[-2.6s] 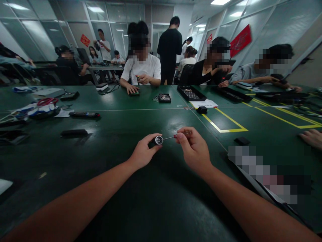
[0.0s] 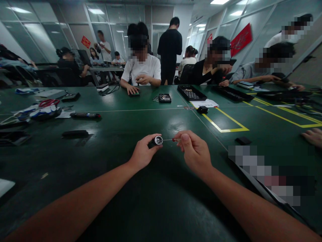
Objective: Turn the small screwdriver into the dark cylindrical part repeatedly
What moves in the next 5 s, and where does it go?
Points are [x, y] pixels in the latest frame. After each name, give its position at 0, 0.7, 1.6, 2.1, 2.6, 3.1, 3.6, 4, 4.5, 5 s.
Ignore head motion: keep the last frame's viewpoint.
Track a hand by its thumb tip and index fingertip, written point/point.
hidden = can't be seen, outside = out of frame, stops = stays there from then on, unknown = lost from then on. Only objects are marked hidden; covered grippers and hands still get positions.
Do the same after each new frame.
small screwdriver with red-tipped handle: [175, 140] [174, 136] [177, 134] [173, 140] [180, 134] [177, 134] [175, 135] [173, 136] [177, 135] [178, 133]
right hand: [180, 134]/[174, 139] [179, 134]/[175, 133] [184, 127]/[179, 131] [178, 134]/[173, 137] [184, 126]/[181, 133] [182, 130]/[179, 132] [180, 133]/[177, 133] [178, 133]/[174, 136] [182, 128]/[179, 133] [184, 127]/[180, 130]

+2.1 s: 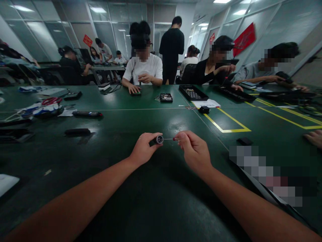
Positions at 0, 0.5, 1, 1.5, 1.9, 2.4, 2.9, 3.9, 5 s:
small screwdriver with red-tipped handle: [175, 139] [182, 133] [179, 133] [176, 134] [175, 135] [179, 134] [180, 132] [174, 137] [181, 134]
right hand: [180, 134]/[175, 137] [186, 125]/[183, 132] [184, 129]/[180, 131] [182, 132]/[178, 133] [180, 132]/[176, 135] [184, 127]/[181, 133] [185, 126]/[182, 130] [176, 136]/[174, 135] [186, 126]/[183, 132]

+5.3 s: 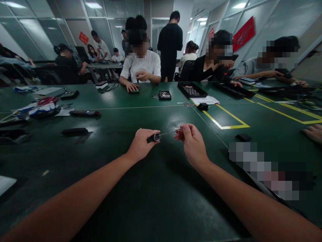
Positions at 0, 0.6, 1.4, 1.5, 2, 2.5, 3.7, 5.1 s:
left hand: [158, 141]/[160, 132] [158, 140]/[159, 132] [157, 140]/[159, 133] [158, 141]/[159, 134] [157, 140]/[159, 134] [158, 141]/[160, 134] [157, 141]/[160, 135] [155, 143]/[154, 141]
right hand: [184, 123]/[180, 128] [177, 131]/[174, 130] [178, 129]/[175, 130] [177, 129]/[175, 130] [179, 129]/[176, 131] [178, 129]/[177, 131] [177, 130]/[176, 132] [180, 128]/[178, 129]

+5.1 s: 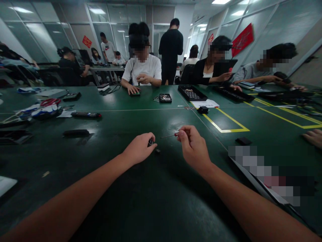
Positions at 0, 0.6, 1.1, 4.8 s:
dark cylindrical part with silver rim: [150, 143] [151, 147] [97, 124] hidden
left hand: [156, 145]/[155, 143] [155, 150]/[156, 150] [108, 121]/[110, 119] unknown
right hand: [180, 131]/[178, 132] [180, 132]/[178, 133] [179, 132]/[177, 133] [175, 135]/[174, 137]

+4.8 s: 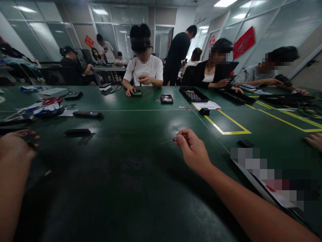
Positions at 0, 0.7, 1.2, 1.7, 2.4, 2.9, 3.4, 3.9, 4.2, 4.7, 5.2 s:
small screwdriver with red-tipped handle: [175, 139] [175, 139] [175, 137] [182, 135] [182, 138] [178, 139] [177, 138] [176, 139] [177, 138] [185, 133] [180, 134]
dark cylindrical part with silver rim: hidden hidden [98, 126] [156, 136] [162, 143] [162, 145] [162, 143] [162, 144] [161, 143] [160, 141] [159, 141]
right hand: [177, 136]/[176, 137] [177, 136]/[175, 137] [175, 136]/[176, 134] [180, 130]/[183, 136] [184, 134]/[183, 134] [181, 139]/[179, 138] [183, 140]/[179, 135] [178, 139]/[177, 139] [181, 137]/[178, 135] [188, 124]/[187, 130] [183, 129]/[180, 131]

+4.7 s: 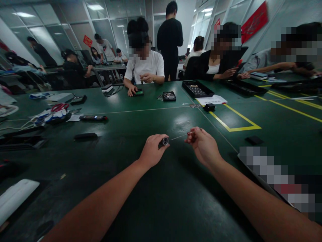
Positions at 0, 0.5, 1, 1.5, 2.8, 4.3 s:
small screwdriver with red-tipped handle: [189, 134] [184, 136] [181, 139] [186, 136] [182, 138] [184, 136]
right hand: [192, 125]/[191, 131] [187, 131]/[184, 132] [185, 135]/[182, 135] [190, 128]/[188, 133] [186, 134]/[183, 135] [187, 132]/[183, 134]

